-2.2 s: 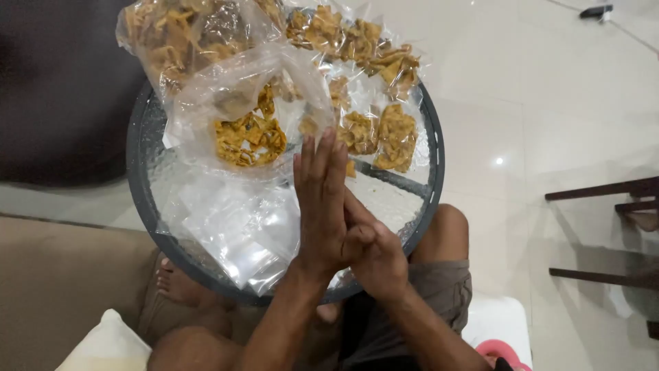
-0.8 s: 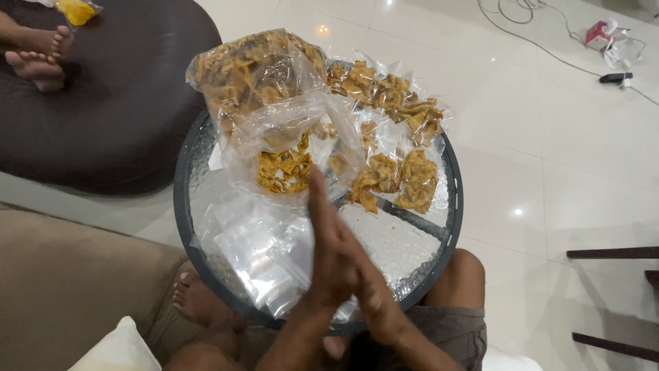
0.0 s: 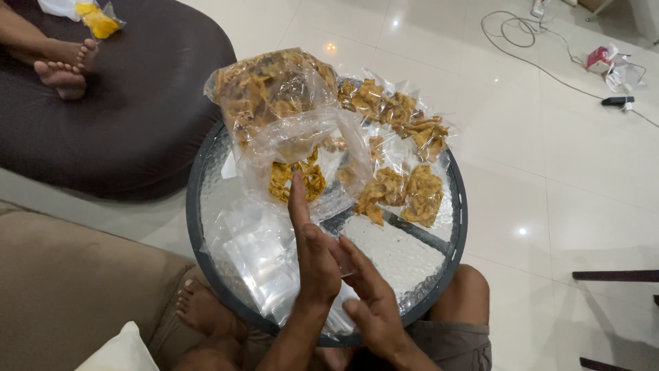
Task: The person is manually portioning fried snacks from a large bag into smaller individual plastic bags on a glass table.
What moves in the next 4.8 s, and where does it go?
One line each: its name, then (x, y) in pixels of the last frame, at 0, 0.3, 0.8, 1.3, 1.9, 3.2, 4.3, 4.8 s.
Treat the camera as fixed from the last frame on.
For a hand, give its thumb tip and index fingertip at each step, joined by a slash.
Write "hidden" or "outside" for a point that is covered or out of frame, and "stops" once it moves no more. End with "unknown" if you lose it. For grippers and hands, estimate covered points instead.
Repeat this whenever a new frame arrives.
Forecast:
small clear plastic bag: (338, 258) (347, 242) (379, 225) (374, 228) (332, 216) (283, 227) (273, 228) (269, 225)
left hand: (307, 233)/(295, 179) (348, 235)/(324, 176) (386, 265)/(354, 188) (359, 257)/(347, 189) (350, 266)/(305, 183) (301, 262)/(257, 190) (289, 260)/(246, 190) (279, 256)/(247, 190)
right hand: (348, 301)/(344, 237) (369, 247)/(359, 233) (425, 228)/(416, 200) (410, 239)/(399, 247) (392, 234)/(360, 213) (289, 159)/(303, 166) (297, 167)/(308, 163) (289, 167)/(300, 159)

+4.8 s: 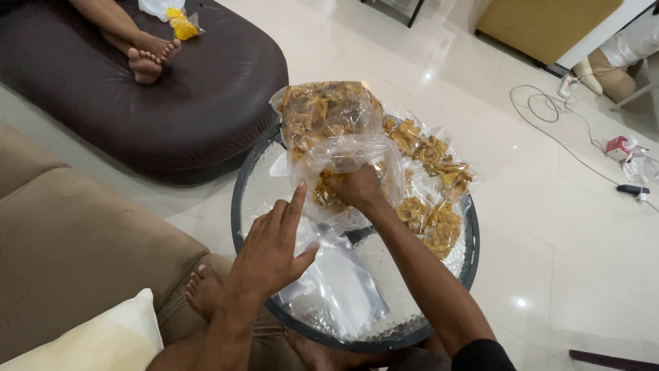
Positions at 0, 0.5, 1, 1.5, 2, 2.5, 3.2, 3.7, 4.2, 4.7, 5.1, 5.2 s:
small clear plastic bag: (314, 218) (319, 221) (327, 223) (350, 227) (353, 229) (354, 234) (363, 236) (360, 242) (359, 258) (368, 254) stops
pointed yellow fried snack piece: hidden hidden (353, 189) (397, 219) (384, 228) (388, 230) (402, 252) (403, 261) (399, 255) (405, 269) (404, 276) (403, 278)
left hand: (315, 247)/(303, 185) (316, 249)/(306, 185) (327, 252)/(316, 187) (342, 256)/(335, 193) (343, 258)/(339, 194) (346, 261)/(347, 196) (376, 270)/(357, 199) (354, 236)/(352, 228) (360, 256)/(349, 262) (369, 248)/(366, 253) (369, 248)/(371, 248) (368, 248)/(358, 258)
right hand: (326, 179)/(336, 174) (333, 193)/(324, 180) (362, 187)/(362, 188) (403, 229)/(397, 201) (385, 242)/(382, 217) (393, 242)/(390, 217) (376, 241)/(378, 224) (370, 248)/(372, 250) (366, 262)/(370, 252) (372, 258)/(372, 258) stops

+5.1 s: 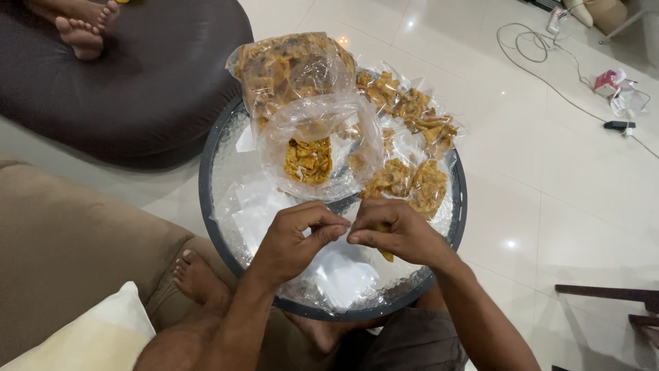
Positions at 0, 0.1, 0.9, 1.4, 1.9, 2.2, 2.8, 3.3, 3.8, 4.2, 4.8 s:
small clear plastic bag: (347, 232) (347, 232) (324, 207) (321, 213) (317, 220) (315, 225) (331, 217) (351, 208) (351, 204) (353, 206) (358, 212)
left hand: (345, 225)/(348, 225) (345, 225)/(335, 237) (308, 194)/(314, 204) (340, 205)/(306, 157) (317, 215)/(288, 152) (298, 206)/(267, 145) (350, 236)/(311, 152) (350, 238)/(328, 162) (313, 196)/(320, 177) (356, 264)/(336, 175) (348, 257)/(347, 190)
right hand: (349, 236)/(348, 237) (349, 238)/(349, 239) (319, 164)/(327, 144) (353, 214)/(321, 175) (359, 255)/(308, 187) (359, 261)/(316, 195) (344, 217)/(334, 215) (361, 202)/(364, 195) (380, 203)/(385, 194) (375, 211)/(371, 198) (363, 222)/(366, 190)

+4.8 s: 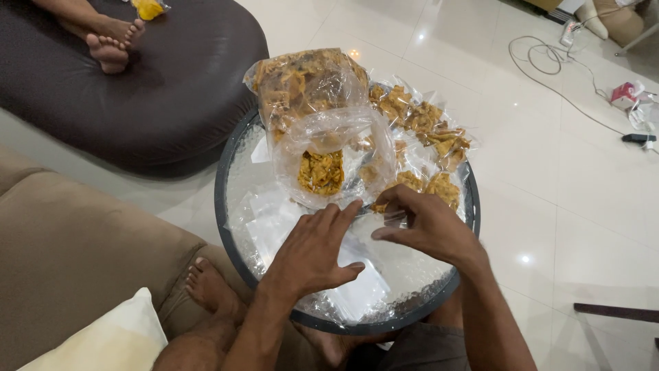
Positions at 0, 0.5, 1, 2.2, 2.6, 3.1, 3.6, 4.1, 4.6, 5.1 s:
small clear plastic bag: (371, 225) (361, 220) (331, 200) (342, 205) (346, 203) (312, 192) (306, 189) (324, 191) (339, 193) (339, 198)
small yellow fried snack piece: hidden hidden hidden (385, 202) (350, 215) (287, 214) (282, 213) (299, 213) (316, 216) (325, 222)
crumpled golden fried snack piece: hidden hidden hidden hidden hidden hidden hidden (397, 173) (379, 184) (355, 195)
left hand: (360, 270)/(359, 203) (356, 259)/(349, 205) (332, 247)/(318, 185) (340, 244)/(328, 186) (351, 238)/(334, 176) (324, 231)/(288, 160) (321, 228)/(284, 153) (333, 231)/(301, 164) (346, 228)/(315, 164) (351, 225)/(321, 167)
right hand: (375, 234)/(379, 203) (377, 213)/(381, 210) (331, 190)/(317, 165) (398, 192)/(397, 182) (388, 206)/(367, 183) (349, 171)/(347, 163) (333, 168)/(335, 161) (413, 164)/(414, 138) (395, 184)/(399, 167) (373, 195)/(379, 186)

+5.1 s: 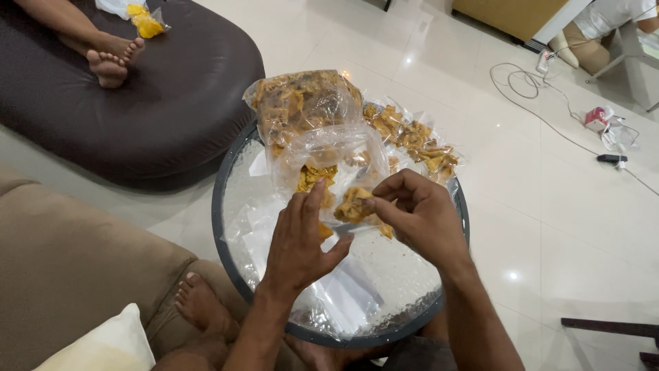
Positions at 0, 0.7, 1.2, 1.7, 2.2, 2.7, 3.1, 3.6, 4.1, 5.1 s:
small clear plastic bag: (338, 208) (333, 211) (324, 208) (296, 191) (306, 190) (332, 202) (339, 206) (342, 209) (341, 211) (332, 214)
small yellow fried snack piece: (324, 232) (325, 233) (310, 230) (279, 227) (285, 225) (304, 228) (320, 237) (320, 236) (320, 234) (325, 229)
crumpled golden fried snack piece: (354, 205) (331, 211) (314, 208) (284, 198) (289, 198) (316, 206) (326, 215) (329, 216) (328, 215) (324, 209)
folded golden fried snack piece: hidden hidden hidden hidden hidden (425, 171) (384, 188) (392, 193) (369, 204) (341, 207)
left hand: (349, 235)/(322, 179) (357, 237)/(319, 176) (349, 239)/(305, 172) (311, 227)/(261, 167) (322, 230)/(276, 168) (336, 235)/(297, 173) (346, 239)/(318, 189) (346, 237)/(319, 186) (342, 234)/(313, 187) (360, 242)/(313, 180)
right hand: (372, 205)/(377, 197) (355, 204)/(343, 203) (333, 214)/(320, 194) (321, 181)/(324, 173) (330, 181)/(335, 178) (455, 177)/(443, 173) (408, 186)/(399, 185) (415, 188)/(408, 192) (382, 208)/(380, 204) (359, 199)/(350, 193)

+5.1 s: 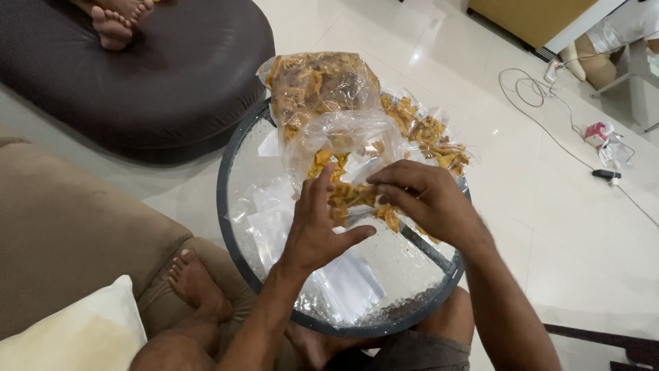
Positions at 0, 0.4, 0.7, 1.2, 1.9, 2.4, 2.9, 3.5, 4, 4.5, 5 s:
small clear plastic bag: (348, 201) (348, 219) (351, 204) (348, 192) (295, 167) (317, 166) (331, 167) (309, 156) (274, 151) (275, 147) (310, 160)
small yellow fried snack piece: (339, 216) (351, 248) (353, 239) (357, 227) (321, 199) (340, 192) hidden hidden hidden hidden hidden
crumpled golden fried snack piece: (339, 196) (349, 226) (346, 217) (343, 205) (295, 189) (319, 181) (341, 176) hidden hidden hidden hidden
folded golden fried snack piece: (359, 195) (355, 216) (354, 199) (346, 180) (295, 166) (308, 165) (323, 168) (308, 160) (275, 156) (276, 151) (305, 163)
oblong orange fried snack piece: hidden hidden hidden hidden hidden hidden (385, 171) (415, 143) hidden hidden hidden
left hand: (374, 233)/(330, 165) (354, 212)/(355, 191) (349, 209)/(344, 182) (354, 225)/(345, 196) (321, 205)/(292, 164) (342, 210)/(317, 167) (348, 200)/(325, 165) (321, 182)/(307, 168) (311, 183)/(279, 155) (312, 183)/(281, 153) (314, 187)/(295, 156)
right hand: (380, 188)/(370, 181) (360, 215)/(361, 210) (370, 210)/(372, 204) (392, 200)/(385, 170) (328, 170)/(336, 168) (340, 178)/(342, 161) (390, 181)/(390, 160) (423, 159)/(431, 131) (329, 161)/(330, 152) (323, 169)/(330, 163) (380, 179)/(381, 171)

